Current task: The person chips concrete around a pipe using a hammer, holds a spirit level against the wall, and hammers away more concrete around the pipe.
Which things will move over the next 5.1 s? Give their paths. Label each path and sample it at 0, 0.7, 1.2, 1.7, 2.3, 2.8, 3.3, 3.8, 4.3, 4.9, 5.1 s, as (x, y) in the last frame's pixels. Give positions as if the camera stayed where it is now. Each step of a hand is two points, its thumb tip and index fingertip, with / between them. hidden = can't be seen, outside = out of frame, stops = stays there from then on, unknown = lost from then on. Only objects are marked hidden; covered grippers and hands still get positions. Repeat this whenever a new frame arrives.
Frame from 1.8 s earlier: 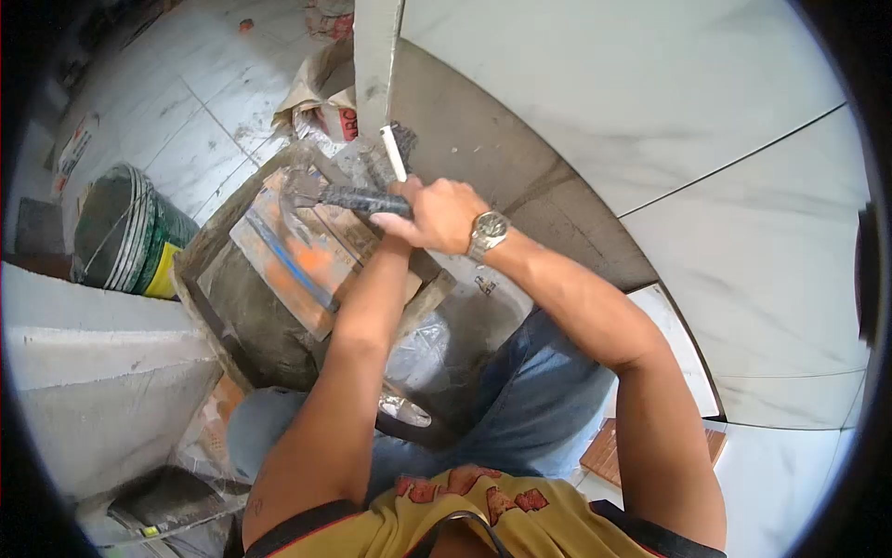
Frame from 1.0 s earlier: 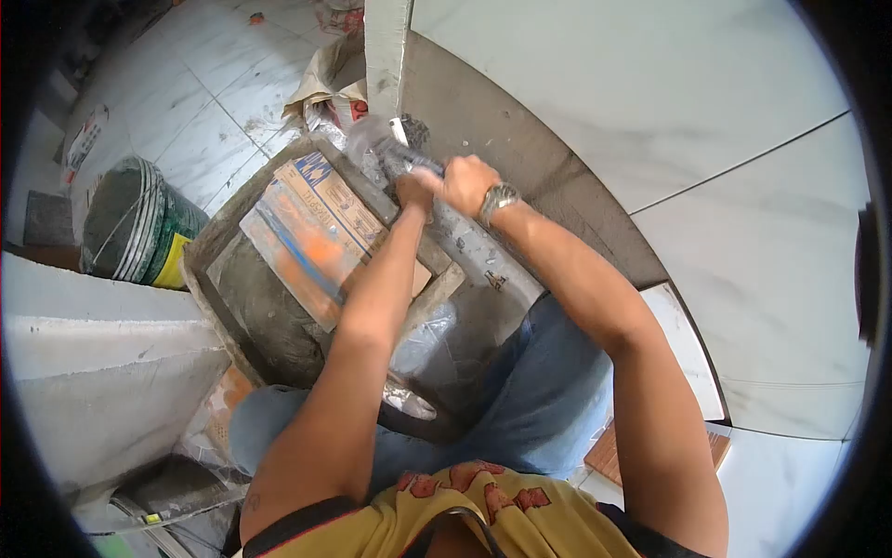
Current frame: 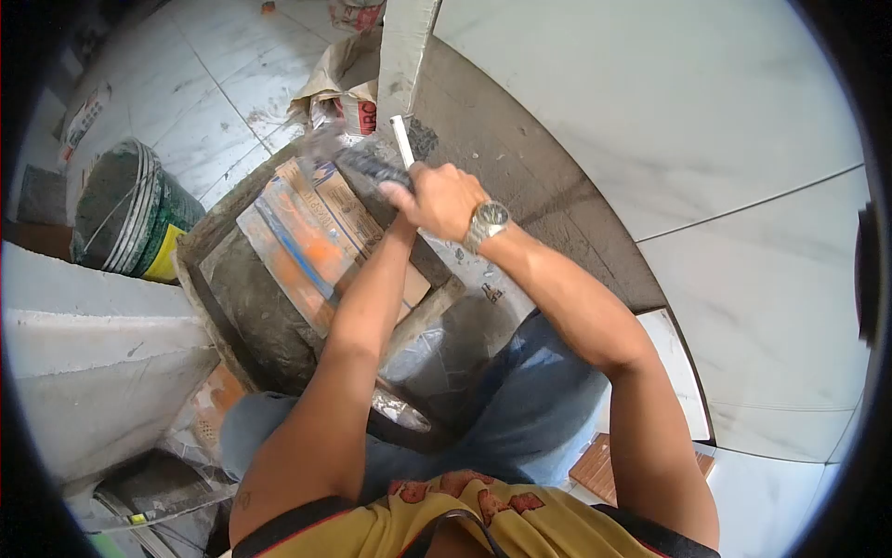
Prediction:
claw hammer with black grip: (374, 169) (401, 157) (387, 185) (386, 194) (396, 182) (381, 191) (424, 153) (423, 138) (461, 182) (490, 330) (492, 348)
short white pipe: (407, 153) (403, 140) (414, 160) (421, 165) (417, 162) (419, 164) (420, 166) (417, 165) (490, 223) (506, 314) (513, 335)
left hand: (427, 168)/(427, 181) (433, 167)/(429, 175) (436, 180)/(436, 190) (440, 180)/(437, 190) (444, 178)/(438, 191) (447, 176)/(446, 182) (439, 177)/(436, 188) (433, 178)/(432, 191) (505, 226)/(502, 226) (258, 321)/(255, 314) (261, 321)/(254, 317)
right hand: (387, 190)/(423, 190) (413, 174)/(448, 182) (405, 210)/(434, 200) (404, 216)/(441, 209) (406, 201)/(443, 197) (393, 213)/(440, 210) (428, 173)/(465, 178) (428, 161)/(464, 168) (466, 222)/(471, 216) (505, 347)/(506, 335) (506, 369)/(509, 353)

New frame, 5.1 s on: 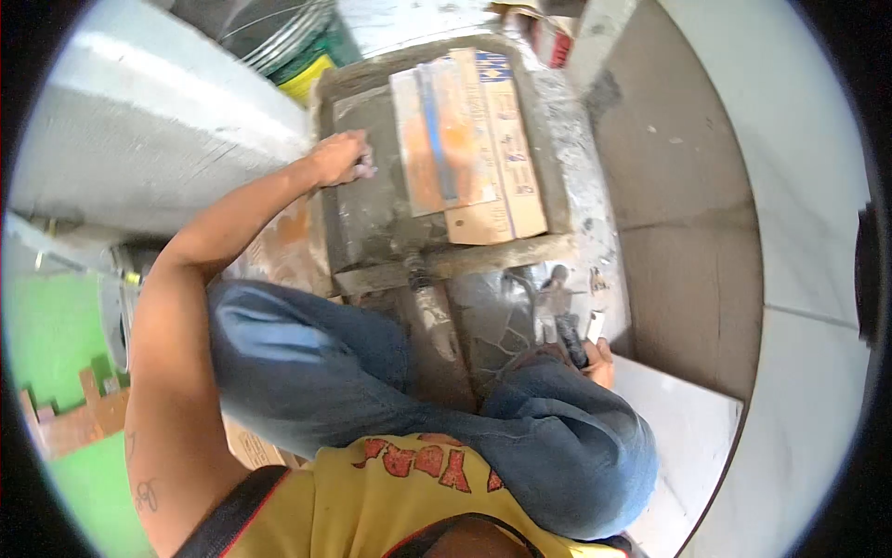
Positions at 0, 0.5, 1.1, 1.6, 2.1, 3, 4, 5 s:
claw hammer with black grip: (566, 329) (541, 329) (565, 316) (610, 268) (573, 306) hidden (555, 298) (555, 298)
short white pipe: (594, 331) (573, 333) (594, 329) (629, 281) (595, 326) hidden hidden (574, 330)
silver spirit level: (128, 276) (128, 276) (128, 276) (128, 276) (128, 276) (128, 276) (128, 276) (64, 299)
left hand: (364, 171)/(360, 164) (536, 103)/(528, 97) (547, 238)/(540, 241) (565, 252)/(550, 253) (565, 286)/(556, 297) (632, 341)/(643, 311) (584, 317)/(589, 307) unknown
right hand: (565, 359)/(578, 345) (555, 359)/(562, 350) (569, 354)/(581, 343) (599, 301)/(607, 301) (566, 336)/(584, 330) (665, 249)/(652, 254) (604, 257)/(597, 250) (526, 335)/(526, 329)

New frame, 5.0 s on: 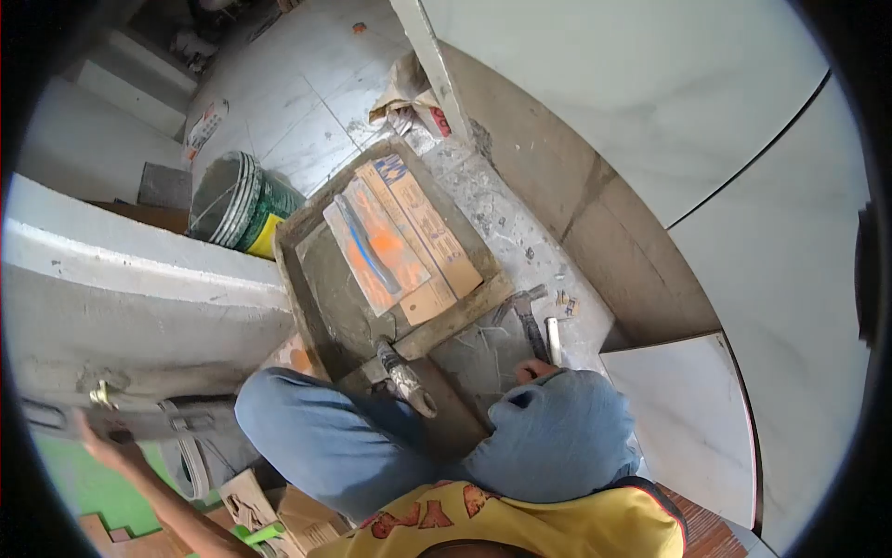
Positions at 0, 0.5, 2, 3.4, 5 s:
silver spirit level: (132, 423) (379, 45) (432, 39) (429, 39) (455, 57)
left hand: (79, 413)/(87, 404) outside outside outside outside

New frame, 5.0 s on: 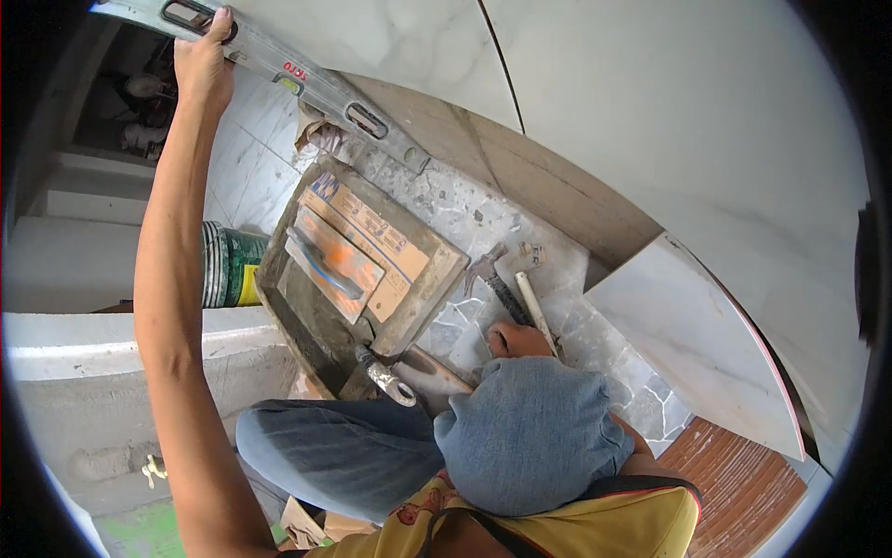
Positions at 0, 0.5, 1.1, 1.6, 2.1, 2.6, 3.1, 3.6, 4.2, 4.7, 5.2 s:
claw hammer with black grip: (505, 296) (505, 296) (505, 296) (505, 296) (505, 296) (526, 286) (457, 234) (301, 241) (304, 200) (301, 206) (312, 192)
short white pipe: (535, 310) (535, 310) (535, 310) (535, 310) (535, 310) (525, 303) (444, 191) (374, 142) (382, 136) (403, 132) (402, 129)
silver spirit level: (291, 80) (118, 239) (186, 490) (222, 465) stops
right hand: (497, 338)/(501, 336) (496, 338)/(500, 331) (525, 294)/(529, 289) (530, 307)/(534, 299) (517, 326)/(527, 302) (528, 321)/(534, 315) (464, 285)/(477, 275) (316, 268)/(331, 248) (308, 225)/(332, 199) (305, 220)/(335, 193) (314, 211)/(346, 183)

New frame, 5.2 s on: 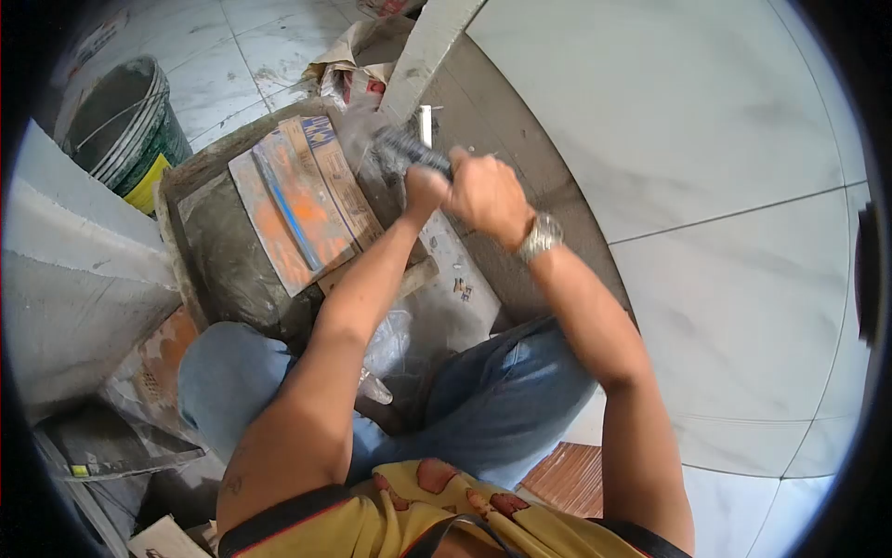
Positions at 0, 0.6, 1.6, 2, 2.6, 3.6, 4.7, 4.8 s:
claw hammer with black grip: (414, 151) (429, 143) (461, 108) (441, 130) (439, 101) (435, 132) (439, 125) (421, 105)
left hand: (447, 169)/(437, 176) (435, 164)/(425, 173) (430, 162)/(422, 168) (432, 164)/(426, 169) (427, 166)/(420, 168) (438, 171)/(434, 177) (426, 172)/(426, 173) (427, 169)/(426, 170)
right hand: (430, 176)/(465, 176) (434, 165)/(466, 175) (466, 138)/(493, 159) (446, 149)/(480, 165) (430, 137)/(464, 154) (446, 151)/(484, 166) (445, 141)/(479, 157) (429, 127)/(463, 148)

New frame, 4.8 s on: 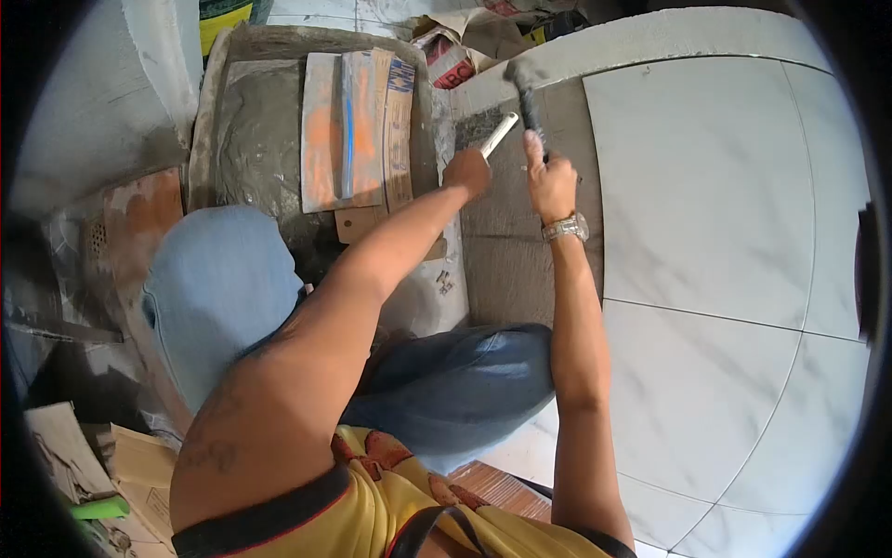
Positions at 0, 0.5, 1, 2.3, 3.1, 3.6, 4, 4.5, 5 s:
claw hammer with black grip: (530, 114) (567, 121) (530, 140) (544, 155) (500, 152) (513, 144) (548, 145) (573, 125) (577, 111)
left hand: (480, 165)/(476, 165) (481, 164)/(475, 160) (479, 159)/(475, 162) (495, 168)/(481, 172) (478, 180)/(466, 181) (477, 164)/(467, 166) stops
right hand: (532, 136)/(538, 167) (550, 143)/(549, 173) (531, 151)/(542, 183) (537, 177)/(542, 199) (501, 178)/(517, 190) (517, 174)/(528, 187) (546, 163)/(547, 187) (563, 144)/(562, 175) (554, 133)/(553, 164)

